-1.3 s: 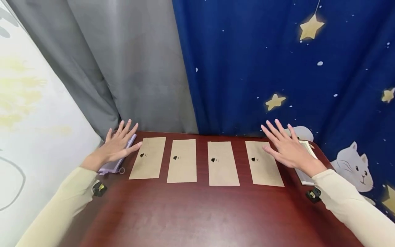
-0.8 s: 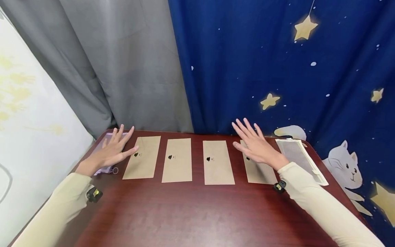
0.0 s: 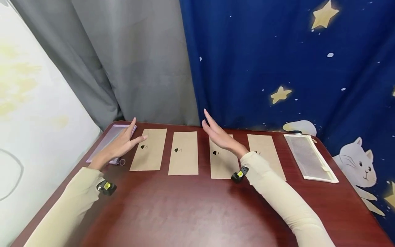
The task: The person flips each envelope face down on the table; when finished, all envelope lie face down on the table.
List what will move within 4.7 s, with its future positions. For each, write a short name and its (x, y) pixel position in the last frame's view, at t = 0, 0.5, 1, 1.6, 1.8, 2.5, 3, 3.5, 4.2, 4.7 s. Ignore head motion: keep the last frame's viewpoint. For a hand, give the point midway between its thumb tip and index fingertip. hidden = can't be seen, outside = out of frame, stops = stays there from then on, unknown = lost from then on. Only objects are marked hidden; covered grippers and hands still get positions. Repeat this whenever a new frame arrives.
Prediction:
brown paper envelope: (149, 149) (149, 149) (149, 149) (149, 149) (149, 149) (152, 145) (156, 140) (153, 140) (148, 137) (149, 136)
left hand: (137, 127) (135, 127) (135, 133) (137, 137) (137, 138) (138, 140) (140, 137) (137, 133) (134, 127) (137, 125)
right hand: (199, 116) (176, 128) (167, 136) (167, 135) (166, 135) (163, 137) (164, 136) (161, 140) (145, 134) (137, 140)

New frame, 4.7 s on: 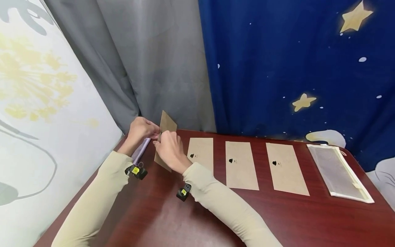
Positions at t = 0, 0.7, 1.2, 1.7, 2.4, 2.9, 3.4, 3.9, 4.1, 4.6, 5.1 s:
brown paper envelope: (166, 141) (165, 141) (164, 141) (162, 142) (164, 147) (164, 150) (165, 152) stops
left hand: (155, 130) (153, 132) (157, 142) (152, 142) (150, 143) stops
right hand: (154, 145) (158, 143) (158, 142) (164, 146) (171, 147) (174, 152) (173, 150) (194, 145) (208, 145) (212, 151) (210, 151)

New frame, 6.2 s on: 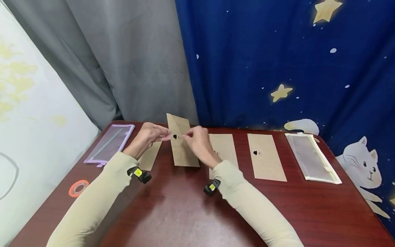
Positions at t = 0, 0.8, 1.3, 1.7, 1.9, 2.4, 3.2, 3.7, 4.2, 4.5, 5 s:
brown paper envelope: (183, 141) (179, 133) (184, 125) (184, 126) (184, 128) (184, 135) (182, 146) (182, 148) stops
left hand: (167, 132) (169, 124) (176, 130) (178, 132) (174, 137) (169, 139) (166, 145) (167, 146) (167, 146) (175, 142) (199, 145)
right hand: (177, 138) (173, 136) (177, 125) (179, 125) (186, 126) (190, 129) (192, 146) (196, 146) (196, 145) (199, 142) (225, 143)

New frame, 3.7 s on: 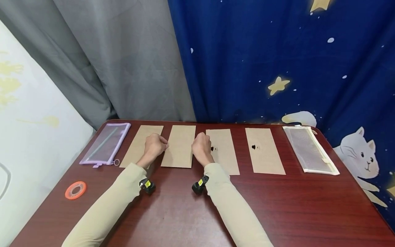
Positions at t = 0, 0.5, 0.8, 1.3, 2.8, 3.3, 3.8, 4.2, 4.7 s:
brown paper envelope: (222, 151) (222, 151) (222, 151) (222, 151) (222, 149) (222, 147) (217, 141) (216, 136) (216, 133)
left hand: (164, 144) (164, 144) (172, 140) (196, 142) (202, 142) (205, 140) (202, 133) (205, 130) (206, 132)
right hand: (194, 143) (193, 142) (196, 139) (223, 139) (231, 145) (232, 145) (208, 145) (209, 143) (213, 136)

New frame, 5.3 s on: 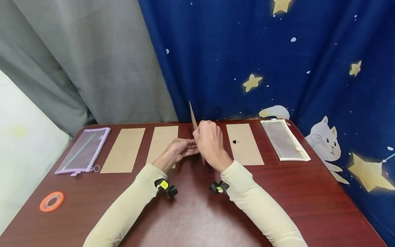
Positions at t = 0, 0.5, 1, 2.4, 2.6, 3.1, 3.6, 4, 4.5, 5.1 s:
brown paper envelope: (197, 132) (199, 133) (202, 139) (203, 144) stops
left hand: (192, 141) (185, 143) (185, 143) (188, 143) (200, 139) (220, 137) (226, 137) (224, 136) stops
right hand: (194, 132) (204, 128) (211, 137) (215, 139) (222, 135) (248, 135) (252, 138) (251, 139) stops

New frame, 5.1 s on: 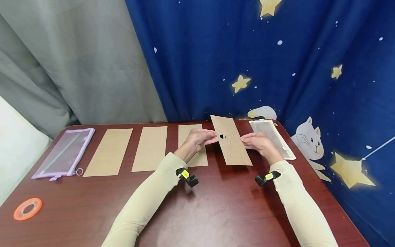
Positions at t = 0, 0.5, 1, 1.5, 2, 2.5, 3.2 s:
brown paper envelope: (231, 141) (223, 134) (224, 130) (226, 130) (230, 132) (231, 137) hidden
left hand: (213, 134) (211, 129) (212, 132) (219, 138) (214, 140) (215, 141) unknown
right hand: (237, 139) (216, 141) (222, 135) (227, 128) (240, 131) (242, 138) unknown

